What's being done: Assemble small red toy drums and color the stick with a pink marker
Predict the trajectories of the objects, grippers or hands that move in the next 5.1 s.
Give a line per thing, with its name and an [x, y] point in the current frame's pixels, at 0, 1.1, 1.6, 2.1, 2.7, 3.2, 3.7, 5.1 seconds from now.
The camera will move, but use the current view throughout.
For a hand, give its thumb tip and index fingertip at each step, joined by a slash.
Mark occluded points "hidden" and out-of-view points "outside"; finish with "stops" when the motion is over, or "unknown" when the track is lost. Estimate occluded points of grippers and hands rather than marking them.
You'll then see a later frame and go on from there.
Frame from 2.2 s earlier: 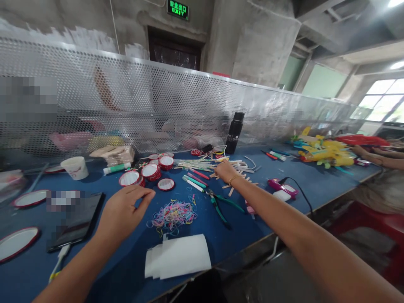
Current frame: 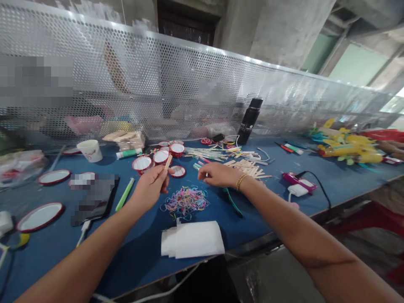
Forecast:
wooden craft stick: [167, 165] [172, 178] [174, 181] [172, 175] [184, 183] [183, 188] [182, 189] [180, 197]
pink marker: [217, 160] [217, 160] [214, 161] [230, 149] [199, 174] [213, 170] hidden [201, 153]
left hand: [172, 169]/[174, 175] [178, 174]/[169, 192] [180, 175]/[177, 191] [179, 179]/[178, 184] [192, 192]/[186, 201] [192, 185]/[188, 199] [194, 190]/[185, 204] [188, 181]/[185, 192]
right hand: [207, 182]/[200, 182] [209, 161]/[213, 162] [210, 166]/[211, 167] [219, 157]/[219, 156] [175, 185]/[180, 182] [183, 172]/[181, 181] [182, 175]/[189, 183] [195, 176]/[188, 169]

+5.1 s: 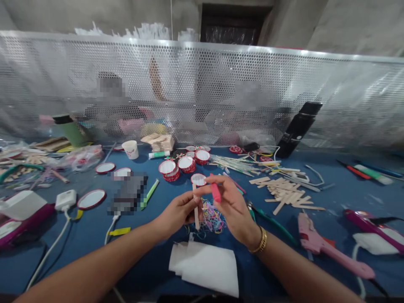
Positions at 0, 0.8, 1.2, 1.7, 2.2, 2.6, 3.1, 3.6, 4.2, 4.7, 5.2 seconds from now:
pink marker: [216, 193] [215, 202] stops
right hand: [214, 195]/[208, 185] [209, 195]/[209, 200] [207, 196]/[205, 200] stops

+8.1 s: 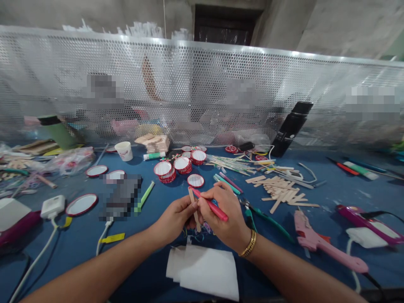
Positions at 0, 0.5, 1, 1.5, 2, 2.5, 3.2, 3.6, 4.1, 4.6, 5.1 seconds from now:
pink marker: [210, 205] [209, 206] [209, 206] [210, 205] [210, 205] [209, 206] [209, 206] [210, 206] [210, 206] [209, 206] [214, 196]
right hand: [203, 200]/[202, 203] [202, 200]/[201, 203] [203, 200]/[202, 202] [203, 199]/[202, 202] [203, 199]/[202, 201] [201, 200]/[201, 205] [201, 200]/[200, 203] [203, 200]/[202, 203] [202, 200]/[201, 203] [203, 200]/[201, 203] [204, 195]/[199, 189]

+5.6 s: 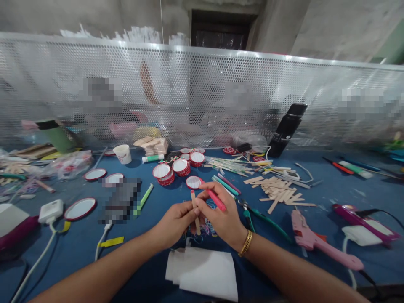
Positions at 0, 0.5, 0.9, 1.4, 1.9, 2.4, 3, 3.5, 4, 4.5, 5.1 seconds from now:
pink marker: [215, 198] [221, 194] [213, 207] stops
right hand: [199, 199]/[201, 190] [216, 192]/[206, 183] [209, 203]/[207, 202] stops

